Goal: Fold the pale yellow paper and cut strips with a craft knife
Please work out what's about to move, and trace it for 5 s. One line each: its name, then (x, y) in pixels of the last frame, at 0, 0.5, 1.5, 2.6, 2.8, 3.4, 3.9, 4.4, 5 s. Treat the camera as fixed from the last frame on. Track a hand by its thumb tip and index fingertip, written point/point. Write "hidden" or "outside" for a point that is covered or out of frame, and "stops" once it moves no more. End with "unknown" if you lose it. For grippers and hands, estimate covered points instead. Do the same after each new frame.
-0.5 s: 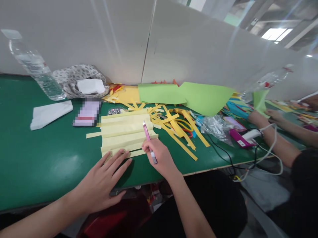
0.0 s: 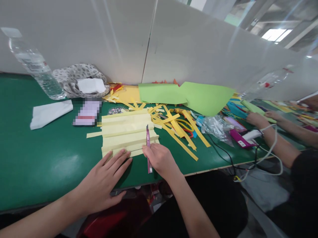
pink craft knife: (149, 148) (146, 149) (159, 142) (168, 146) (163, 154) (147, 140) (143, 175) (137, 186) (163, 148)
pleated pale yellow paper sheet: (128, 134) (128, 133) (128, 132) (132, 132) (135, 131) (134, 131) (134, 131) stops
pale yellow paper strip: (136, 153) (136, 153) (139, 151) (143, 149) (147, 146) (152, 144) (149, 143) (155, 146) hidden
left hand: (123, 187)/(133, 161) (120, 186)/(133, 161) (121, 184)/(134, 161) (117, 193)/(127, 168) (117, 192)/(130, 168) (120, 186)/(130, 164) (119, 185)/(130, 165) (118, 178)/(125, 159) (116, 173)/(125, 156)
right hand: (146, 149)/(145, 153) (144, 150)/(143, 154) (153, 146)/(152, 152) (166, 148)/(154, 136) (153, 148)/(151, 158) (137, 152)/(141, 155) (137, 161)/(131, 159) (130, 171)/(130, 164) (161, 136)/(160, 134)

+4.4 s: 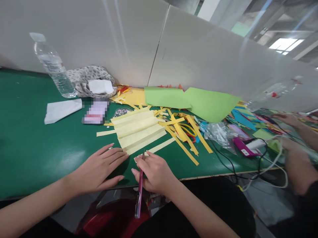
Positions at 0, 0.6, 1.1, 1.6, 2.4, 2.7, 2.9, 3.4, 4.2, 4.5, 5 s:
pink craft knife: (141, 183) (167, 150) (184, 132) (184, 133) (147, 141) (149, 141) (149, 142) (145, 142) (144, 143) (152, 141) (167, 140)
pleated pale yellow paper sheet: (138, 130) (139, 129) (139, 130) (146, 134) stops
pale yellow paper strip: (159, 147) hidden hidden hidden (186, 133) stops
left hand: (123, 175)/(130, 157) (122, 170)/(131, 154) (120, 167)/(125, 149) (120, 168)/(130, 154) (119, 165)/(125, 154) stops
right hand: (135, 169)/(134, 163) (166, 139)/(164, 136) (186, 129)/(188, 127) (178, 119)/(179, 122) (134, 139)/(140, 142) (137, 137)/(142, 144) (136, 139)/(142, 144) (135, 141)/(140, 145) (134, 142)/(140, 145) (141, 140)/(146, 144) (157, 139)/(162, 143)

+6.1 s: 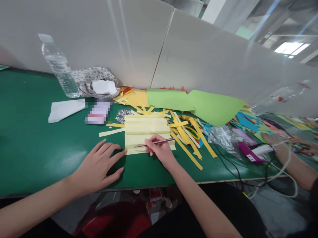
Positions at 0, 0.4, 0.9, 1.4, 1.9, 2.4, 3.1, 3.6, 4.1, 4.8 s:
pink craft knife: (156, 143) (147, 142) (141, 149) (138, 159) (158, 149) (155, 148) (153, 147) (149, 148) (156, 148) (148, 149)
right hand: (145, 140)/(149, 145) (137, 140)/(143, 144) (135, 146)/(133, 144) (135, 154)/(130, 156) (151, 142)/(144, 136) (147, 148)/(149, 147) (145, 145)/(149, 147) (141, 148)/(144, 149) (149, 146)/(152, 149) (139, 148)/(141, 150)

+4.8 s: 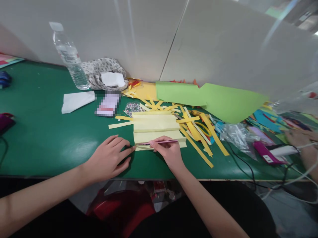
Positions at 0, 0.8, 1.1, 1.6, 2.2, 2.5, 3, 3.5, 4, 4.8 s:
pink craft knife: (159, 143) (168, 142) (169, 143) (160, 142) (168, 142) (160, 142) (170, 141) (183, 140) (170, 141) (183, 139)
right hand: (150, 142)/(152, 144) (161, 141)/(164, 143) (161, 141)/(164, 143) (151, 143)/(153, 144) (160, 141)/(163, 143) (152, 142)/(154, 143) (163, 140)/(166, 142) (177, 139)/(180, 140) (164, 141)/(166, 142) (177, 136)/(181, 139)

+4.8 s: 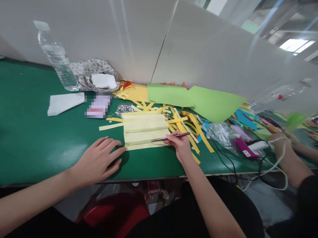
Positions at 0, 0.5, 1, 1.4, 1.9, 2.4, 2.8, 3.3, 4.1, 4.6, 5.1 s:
pink craft knife: (171, 138) (159, 139) (170, 138) (159, 138) (159, 137) (171, 137) (161, 139) (171, 134) (155, 141) (156, 140) (154, 141)
pleated pale yellow paper sheet: (146, 131) (145, 131) (144, 131) (143, 129) (143, 130) (142, 129) (142, 129) (140, 129) (125, 132) (129, 131) (126, 132)
right hand: (165, 135)/(169, 138) (154, 138)/(158, 140) (164, 135)/(168, 138) (153, 136)/(157, 139) (154, 136)/(157, 139) (166, 135)/(170, 138) (155, 137)/(160, 140) (166, 131)/(169, 133) (150, 142)/(146, 141) (150, 143)/(148, 141) (147, 144)/(145, 142)

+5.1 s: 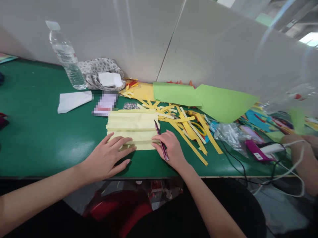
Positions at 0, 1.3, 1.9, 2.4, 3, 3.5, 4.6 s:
pink craft knife: (161, 141) (157, 139) (165, 140) (180, 139) (181, 141) (159, 143) (186, 141)
right hand: (154, 143)/(152, 141) (151, 137)/(156, 142) (159, 138)/(163, 143) (174, 136)/(178, 140) (176, 137)/(177, 142) (154, 142)/(156, 145) (180, 139)/(182, 142)

